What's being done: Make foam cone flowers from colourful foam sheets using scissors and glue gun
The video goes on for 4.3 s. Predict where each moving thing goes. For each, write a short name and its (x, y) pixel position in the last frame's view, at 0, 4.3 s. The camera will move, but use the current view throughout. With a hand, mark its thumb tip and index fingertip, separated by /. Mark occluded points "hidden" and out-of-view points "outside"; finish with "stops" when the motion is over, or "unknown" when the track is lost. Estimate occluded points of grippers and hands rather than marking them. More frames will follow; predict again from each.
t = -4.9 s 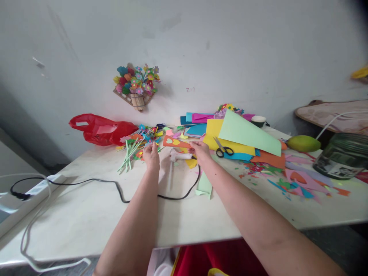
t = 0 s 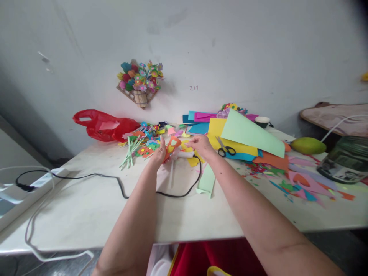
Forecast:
orange foam cone with hearts: (172, 146) (180, 149)
right hand: (184, 143)/(189, 145) (181, 149)/(180, 137)

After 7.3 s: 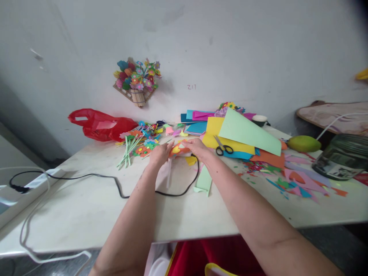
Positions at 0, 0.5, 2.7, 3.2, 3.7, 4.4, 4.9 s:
orange foam cone with hearts: (179, 149) (179, 148) (184, 146) (179, 148) (181, 151) (183, 138) (181, 145)
left hand: (174, 142)/(171, 151) (169, 142)/(169, 152) (161, 140)/(163, 141) (162, 140)/(162, 146) (156, 139)/(159, 144) unknown
right hand: (180, 143)/(182, 148) (185, 136)/(185, 141) (193, 133)/(190, 140) (187, 144)/(188, 148) (189, 147)/(194, 151) (192, 140)/(192, 142) (187, 142)/(188, 144)

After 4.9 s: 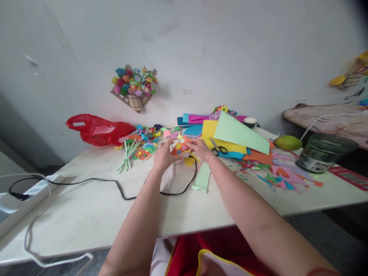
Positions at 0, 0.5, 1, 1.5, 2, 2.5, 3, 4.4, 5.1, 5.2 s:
orange foam cone with hearts: (180, 147) (167, 139) (157, 138) (161, 139) (162, 139) (163, 139) (170, 140) (170, 138) (167, 137) (166, 137)
left hand: (182, 155)/(174, 141) (175, 147)/(171, 149) (169, 142)/(162, 148) (170, 146)/(163, 148) (170, 144)/(163, 147) (175, 151)/(166, 148) (174, 145)/(173, 149) (168, 140)/(173, 149) (175, 144)/(176, 147) (174, 143)/(175, 147)
right hand: (185, 144)/(186, 146) (185, 140)/(184, 140) (178, 152)/(177, 153) (177, 163)/(174, 161) (178, 162)/(177, 164) (179, 152)/(179, 154) (179, 146)/(180, 148) (173, 149)/(174, 150) stops

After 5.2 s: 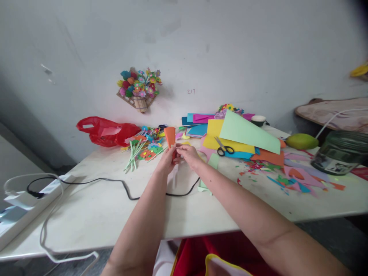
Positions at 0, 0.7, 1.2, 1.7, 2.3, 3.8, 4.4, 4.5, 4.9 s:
orange foam cone with hearts: (170, 137) (175, 139) (176, 138) (174, 138) (173, 139) (181, 141) stops
left hand: (178, 143)/(179, 147) (179, 143)/(180, 155) (184, 152)/(180, 156) (183, 153)/(178, 155) (180, 153)/(174, 154) (183, 150)/(178, 153) stops
right hand: (176, 150)/(177, 153) (178, 147)/(177, 143) (178, 146)/(178, 142) (178, 147)/(178, 141) (179, 149)/(175, 147) (183, 145)/(183, 147) (184, 145)/(185, 147) stops

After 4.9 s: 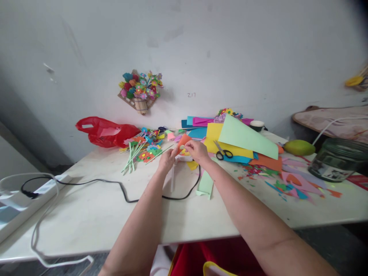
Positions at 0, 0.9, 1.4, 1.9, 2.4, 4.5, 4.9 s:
orange foam cone with hearts: (181, 143) (174, 141) (175, 141) (175, 141) (176, 143) (180, 150) (179, 151)

